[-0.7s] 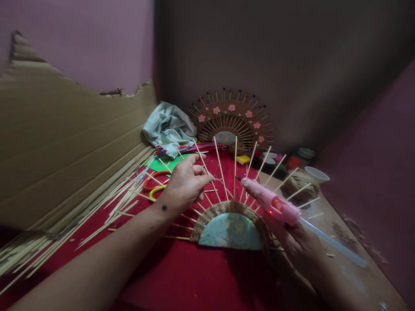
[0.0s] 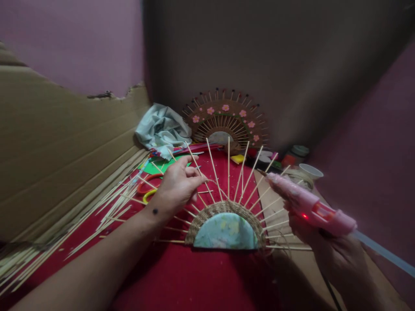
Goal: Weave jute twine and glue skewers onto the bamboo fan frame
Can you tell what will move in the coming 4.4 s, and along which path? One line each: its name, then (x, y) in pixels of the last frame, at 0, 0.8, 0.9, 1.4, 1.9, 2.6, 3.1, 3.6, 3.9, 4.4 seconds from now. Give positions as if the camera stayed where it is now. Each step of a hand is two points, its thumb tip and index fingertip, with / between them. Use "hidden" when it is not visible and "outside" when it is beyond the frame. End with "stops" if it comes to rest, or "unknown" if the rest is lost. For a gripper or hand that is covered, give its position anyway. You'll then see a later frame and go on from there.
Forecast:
pink hot glue gun: (313, 209) (294, 210) (294, 211) (294, 209) (292, 209) (293, 209) (330, 230) (350, 242) (358, 258) (358, 258)
jute twine strand: (220, 189) (220, 187) (220, 188) (220, 187) (219, 187) (220, 187) (271, 248) (271, 260) (272, 262) (272, 270)
right hand: (291, 211)/(279, 179) (284, 218)/(268, 188) (284, 218)/(268, 189) (282, 218)/(264, 187) (280, 219)/(265, 188) (284, 220)/(268, 190) unknown

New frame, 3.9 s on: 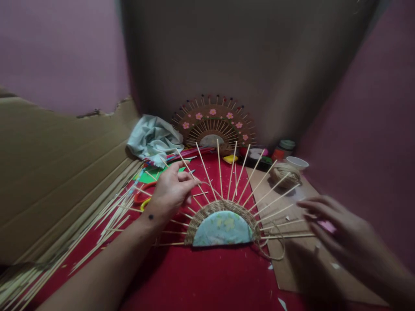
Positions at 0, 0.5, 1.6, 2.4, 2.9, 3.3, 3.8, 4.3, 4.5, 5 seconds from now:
bamboo skewer fan frame with blue base: (222, 212) (221, 213) (226, 217) (233, 221) (234, 222) (232, 221) (234, 223) (235, 225) (236, 223) (233, 221)
jute twine strand: (263, 249) (264, 256) (225, 177) (230, 180) (228, 183) (228, 181) (229, 181) (231, 183) (232, 184) (244, 186)
left hand: (205, 178)/(192, 165) (201, 179)/(193, 165) (207, 180)/(210, 158) (223, 178)/(226, 159) (221, 181)/(226, 156) (224, 181)/(221, 154) (224, 181)/(220, 152) (228, 182)/(226, 152) (228, 183)/(226, 152) (220, 182)/(217, 154)
right hand: (308, 219)/(297, 211) (227, 197)/(229, 204) (235, 175)/(237, 179) (239, 184)/(242, 184) (233, 182)/(233, 185) (234, 182)/(235, 187) (235, 183)/(235, 188) (235, 184)/(234, 189) (237, 185)/(231, 189) (268, 191)/(266, 198)

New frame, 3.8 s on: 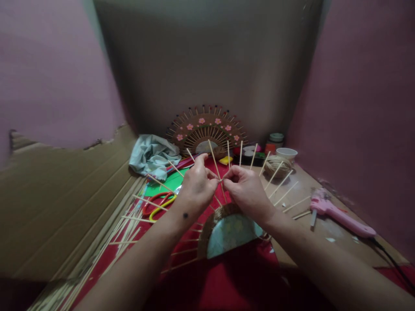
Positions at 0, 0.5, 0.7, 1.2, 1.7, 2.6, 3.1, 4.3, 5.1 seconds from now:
jute twine strand: (220, 181) (222, 182) (223, 182) (234, 182) (227, 163) (232, 173) (240, 196) (230, 185) (230, 184)
right hand: (226, 181)/(226, 185) (226, 182)/(225, 187) (227, 182)/(223, 187) (254, 183)/(253, 189) (239, 143)/(244, 150) (252, 172)/(251, 180) (259, 205)/(258, 201) (243, 183)/(240, 182) (242, 184)/(240, 188)

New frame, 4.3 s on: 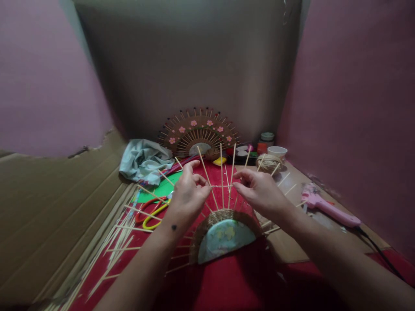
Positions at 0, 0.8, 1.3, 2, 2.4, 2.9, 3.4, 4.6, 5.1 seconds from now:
pink hot glue gun: (325, 206) (325, 206) (325, 206) (325, 206) (325, 206) (325, 206) (325, 206) (322, 202) (318, 201)
bamboo skewer fan frame with blue base: (224, 220) (224, 221) (223, 220) (227, 218) (228, 217) (230, 216) (224, 209) (206, 192) (207, 192)
jute twine strand: (224, 186) (224, 185) (222, 185) (229, 181) (231, 181) (231, 179) (236, 182) (260, 224) (258, 224)
left hand: (208, 186)/(201, 163) (210, 187)/(203, 163) (212, 185)/(202, 164) (226, 180)/(227, 176) (227, 183)/(226, 191) (229, 181)/(229, 190) (224, 177)/(221, 184) (206, 164)/(203, 170) (207, 164)/(204, 170)
right hand: (236, 183)/(233, 182) (235, 184)/(233, 189) (234, 182)/(232, 185) (235, 183)/(231, 184) (235, 182)/(230, 183) (236, 181)/(230, 176) (247, 189)/(248, 190) (345, 202)/(342, 212) (328, 209)/(321, 190)

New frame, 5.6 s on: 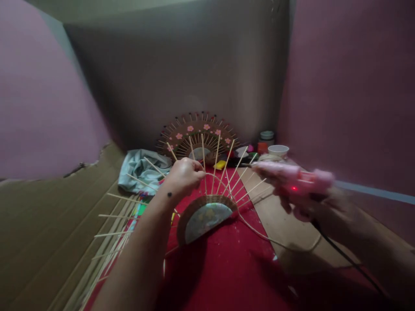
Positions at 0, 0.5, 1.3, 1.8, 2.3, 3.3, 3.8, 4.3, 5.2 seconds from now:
pink hot glue gun: (296, 192) (253, 180) (249, 178) (256, 183) (253, 192) stops
jute twine strand: (252, 228) (243, 218) (218, 187) (240, 222) stops

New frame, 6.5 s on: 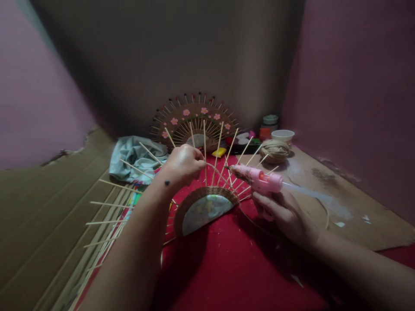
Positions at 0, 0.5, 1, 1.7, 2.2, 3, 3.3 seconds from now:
pink hot glue gun: (261, 181) (261, 181) (264, 180) (271, 175) (277, 183) (343, 194) hidden
jute twine strand: (243, 213) (243, 212) (243, 212) (244, 213) (246, 213) (262, 226) (253, 220)
right hand: (255, 190)/(238, 183) (255, 191)/(239, 190) (257, 191)/(251, 201) (263, 188)/(270, 204) (273, 196)/(265, 195) (355, 206)/(346, 199) (279, 193)/(265, 185)

